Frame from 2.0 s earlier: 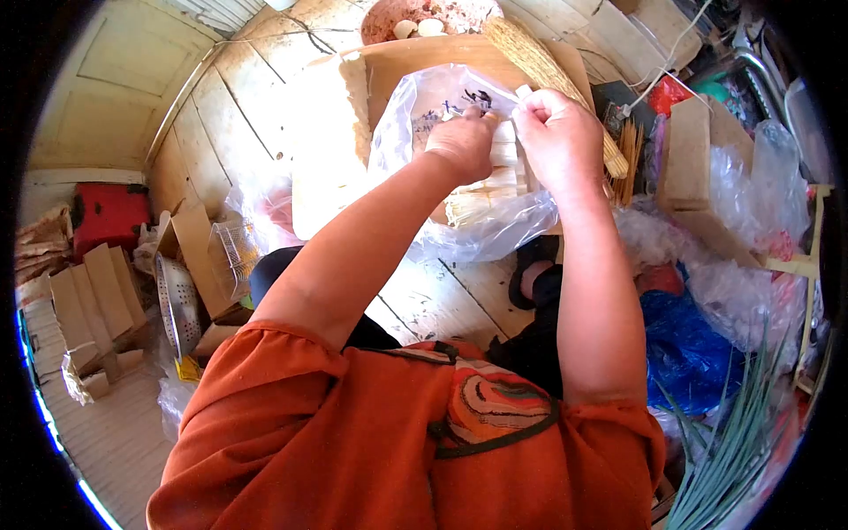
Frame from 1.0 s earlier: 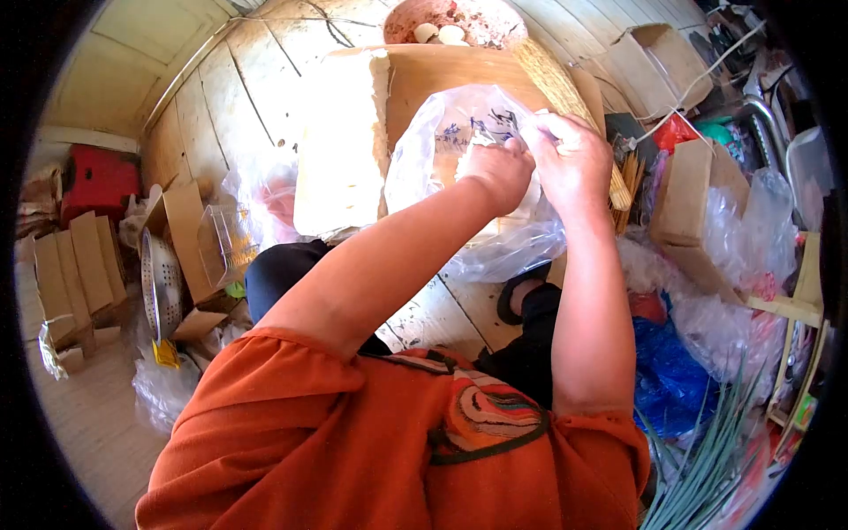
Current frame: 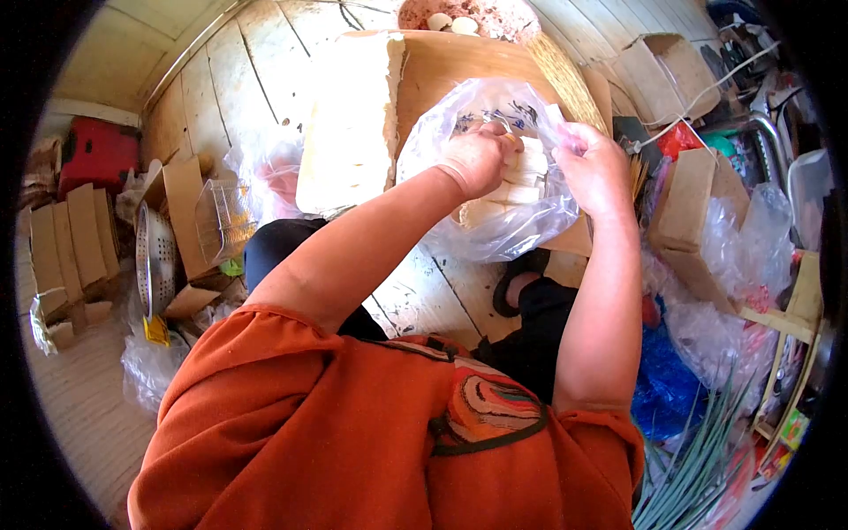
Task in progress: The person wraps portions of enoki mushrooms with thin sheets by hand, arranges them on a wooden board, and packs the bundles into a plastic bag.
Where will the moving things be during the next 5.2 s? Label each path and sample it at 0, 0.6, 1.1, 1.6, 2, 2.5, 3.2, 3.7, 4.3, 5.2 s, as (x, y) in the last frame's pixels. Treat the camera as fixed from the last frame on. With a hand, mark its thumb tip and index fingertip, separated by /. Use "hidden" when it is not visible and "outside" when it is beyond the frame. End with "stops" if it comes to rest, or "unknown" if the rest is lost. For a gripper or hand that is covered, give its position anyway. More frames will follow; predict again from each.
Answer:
left hand: (502, 168)/(513, 150) (488, 170)/(470, 136) (488, 172)/(477, 143) (492, 175)/(483, 144) (500, 202)/(524, 167) (518, 159)/(528, 143) (508, 215)/(512, 206) (502, 213)/(507, 204) (417, 203)/(401, 148) (350, 198)/(352, 117)
right hand: (561, 146)/(562, 132) (555, 173)/(560, 145) (548, 184)/(541, 168) (549, 178)/(543, 164) (580, 183)/(579, 157) (579, 204)/(586, 173) (582, 209)/(578, 174) (580, 207)/(578, 175) (504, 214)/(497, 189) (477, 200)/(481, 183)

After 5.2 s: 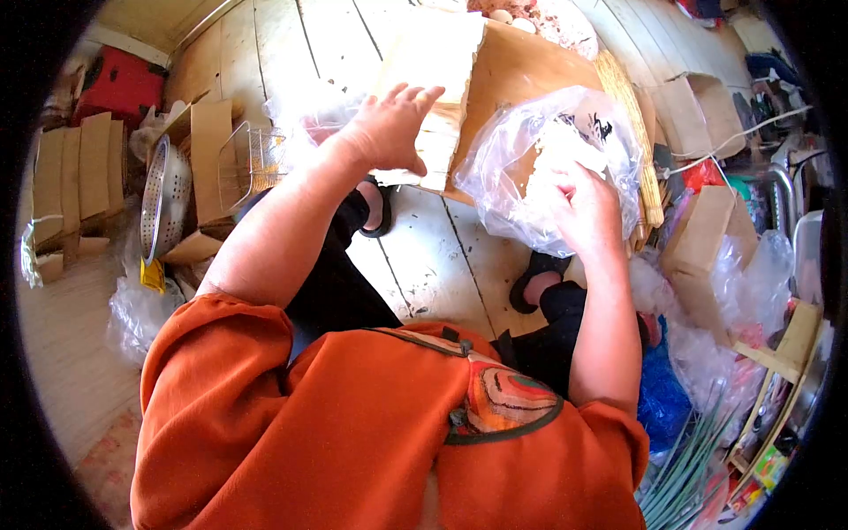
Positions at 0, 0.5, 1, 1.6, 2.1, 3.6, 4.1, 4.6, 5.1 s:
bunch of wrapped enoki rolls: (411, 156) (411, 156) (417, 155) (415, 164) (426, 149) (578, 151) (528, 132) (515, 129) (511, 130)
left hand: (420, 160)/(441, 81) (420, 161)/(428, 120) (418, 181)/(433, 132) (419, 190)/(435, 152) (426, 171)/(436, 126) (505, 107)/(499, 80) (503, 83)/(503, 58) (501, 83)/(505, 65) (497, 86)/(502, 71)
right hand: (551, 186)/(556, 172) (546, 199)/(546, 183) (545, 209)/(545, 192) (541, 212)/(540, 197) (542, 214)/(541, 194) (591, 173)/(605, 129) (553, 144)/(540, 110) (533, 130)/(521, 104) (534, 141)/(517, 105)

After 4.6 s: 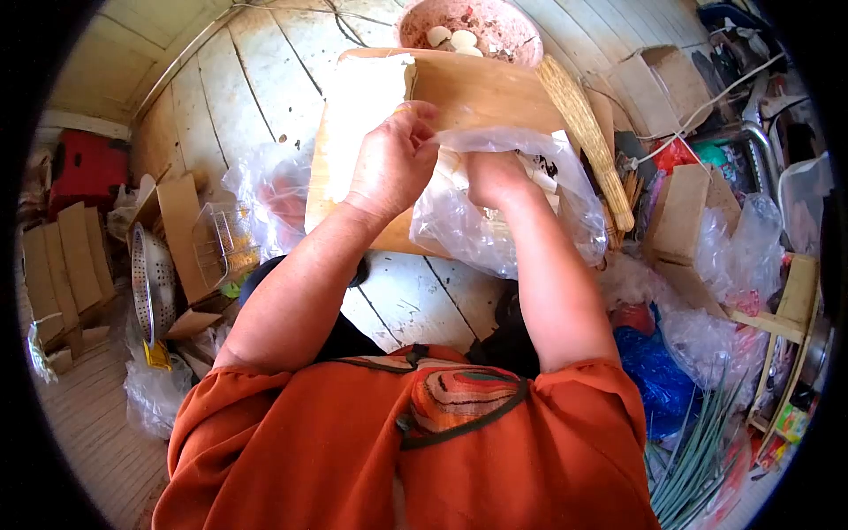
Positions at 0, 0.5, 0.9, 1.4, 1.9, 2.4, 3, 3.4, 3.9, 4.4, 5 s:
bunch of wrapped enoki rolls: (344, 170) (344, 170) (344, 170) (344, 170) (367, 180) (373, 195) (377, 199) (378, 190) (446, 214) (544, 191) (481, 218)
left hand: (429, 143)/(430, 119) (426, 146)/(429, 125) (428, 149)/(420, 126) (366, 176)/(368, 132) (371, 196)/(370, 159) (374, 217)/(375, 175) (378, 220)/(389, 175) (382, 220)/(381, 179) (472, 266)/(469, 201) (508, 264)/(508, 180) (418, 255)/(428, 251)
right hand: (478, 170)/(462, 144) (481, 181)/(458, 146) (481, 179)/(462, 146) (482, 176)/(470, 154) (492, 212)/(491, 182) (507, 227)/(502, 196) (502, 235)/(492, 205) (495, 244)/(489, 210) (419, 295)/(456, 190) (510, 227)/(536, 175) (506, 231)/(501, 191)

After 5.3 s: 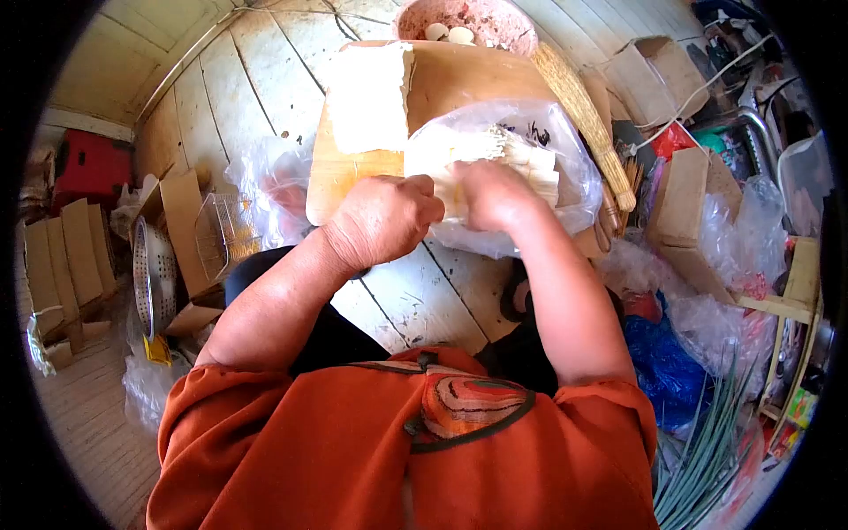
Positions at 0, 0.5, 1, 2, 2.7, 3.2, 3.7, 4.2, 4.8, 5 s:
clear plastic bag: (504, 176) (505, 175) (508, 180) (518, 168) (516, 169) (516, 169) (517, 173) (522, 182) stops
bunch of wrapped enoki rolls: (457, 192) (461, 191) (461, 196) (473, 175) (473, 175) (473, 175) (473, 175) hidden hidden hidden
bunch of wrapped enoki rolls: (371, 64) (371, 64) (371, 64) (385, 69) (381, 62) (387, 62) (361, 30) (532, 189) (529, 195) (534, 200)
left hand: (424, 221)/(428, 217) (432, 217)/(433, 211) (434, 225)/(446, 217) (373, 105)/(377, 52) (363, 86)/(366, 48) (382, 84)/(375, 41) (375, 60)/(361, 26) (519, 221)/(533, 181) (519, 227)/(531, 176) (522, 228)/(534, 184)
right hand: (475, 204)/(466, 183) (478, 207)/(462, 170) (485, 195)/(471, 193) (483, 215)/(475, 196) (475, 225)/(468, 221) (467, 229)/(462, 226) (482, 241)/(482, 224) (530, 284)/(520, 283) (534, 279)/(519, 268) (529, 279)/(519, 264)

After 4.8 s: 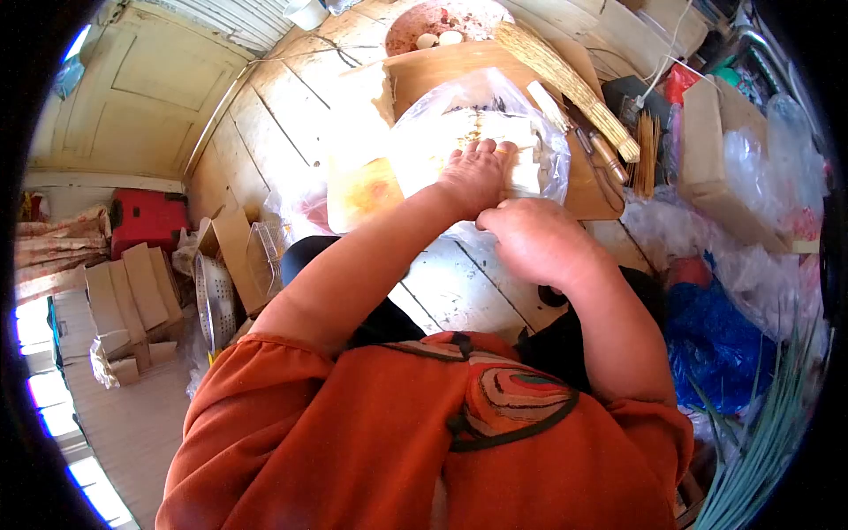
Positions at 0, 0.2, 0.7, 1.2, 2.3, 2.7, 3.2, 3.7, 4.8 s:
clear plastic bag: (482, 154) (477, 154) (472, 154) (466, 152) (466, 147) (469, 149) (476, 171) (487, 169) (494, 155)
bunch of wrapped enoki rolls: (510, 166) (508, 167) (499, 156) (490, 156) (490, 156) (490, 156) hidden hidden hidden
bunch of wrapped enoki rolls: (359, 139) (359, 139) (359, 139) (359, 139) (369, 131) (365, 121) (436, 104) (483, 115) (513, 142)
left hand: (503, 198)/(505, 146) (499, 197)/(502, 152) (494, 190)/(494, 176) (365, 145)/(353, 95) (371, 144)/(361, 112) (352, 127)/(347, 103) (430, 137)/(419, 79) (465, 142)/(464, 89) (486, 158)/(506, 128)
right hand: (506, 241)/(493, 233) (501, 242)/(492, 229) (507, 209)/(511, 193) (478, 205)/(475, 181) (470, 219)/(469, 200) (473, 214)/(467, 191) (493, 134)/(491, 126) (522, 151)/(520, 139) (579, 100)/(573, 101)

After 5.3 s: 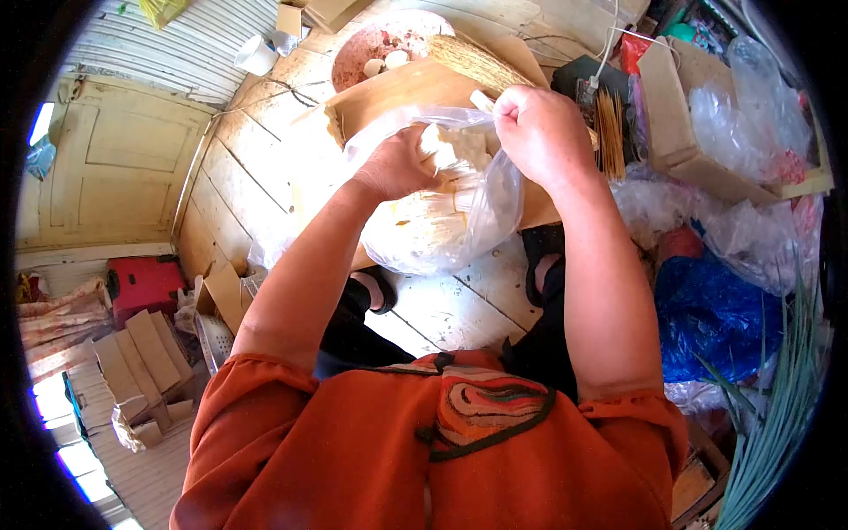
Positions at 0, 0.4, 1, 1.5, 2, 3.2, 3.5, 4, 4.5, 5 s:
clear plastic bag: (435, 188) (436, 189) (430, 191) (426, 188) (425, 189) (420, 190) (420, 191) (414, 191) (399, 190) (406, 173)
bunch of wrapped enoki rolls: (450, 152) (453, 158) (450, 160) (449, 169) (450, 167) (441, 159) stops
left hand: (441, 180)/(433, 136) (450, 185)/(436, 137) (456, 187)/(444, 146) (449, 201)/(456, 176) (453, 195)/(458, 161) (456, 175)/(441, 134) (441, 171)/(442, 149) (447, 167)/(454, 154) (304, 158)/(285, 120) (319, 156)/(320, 105)
right hand: (507, 115)/(503, 116) (509, 119)/(505, 119) (501, 123)/(497, 124) (496, 124)/(493, 124) (493, 129)/(486, 125) (484, 129)/(484, 130) (487, 129)/(486, 131) (479, 133)/(480, 127) (451, 131)/(452, 103) (363, 260)/(351, 248)

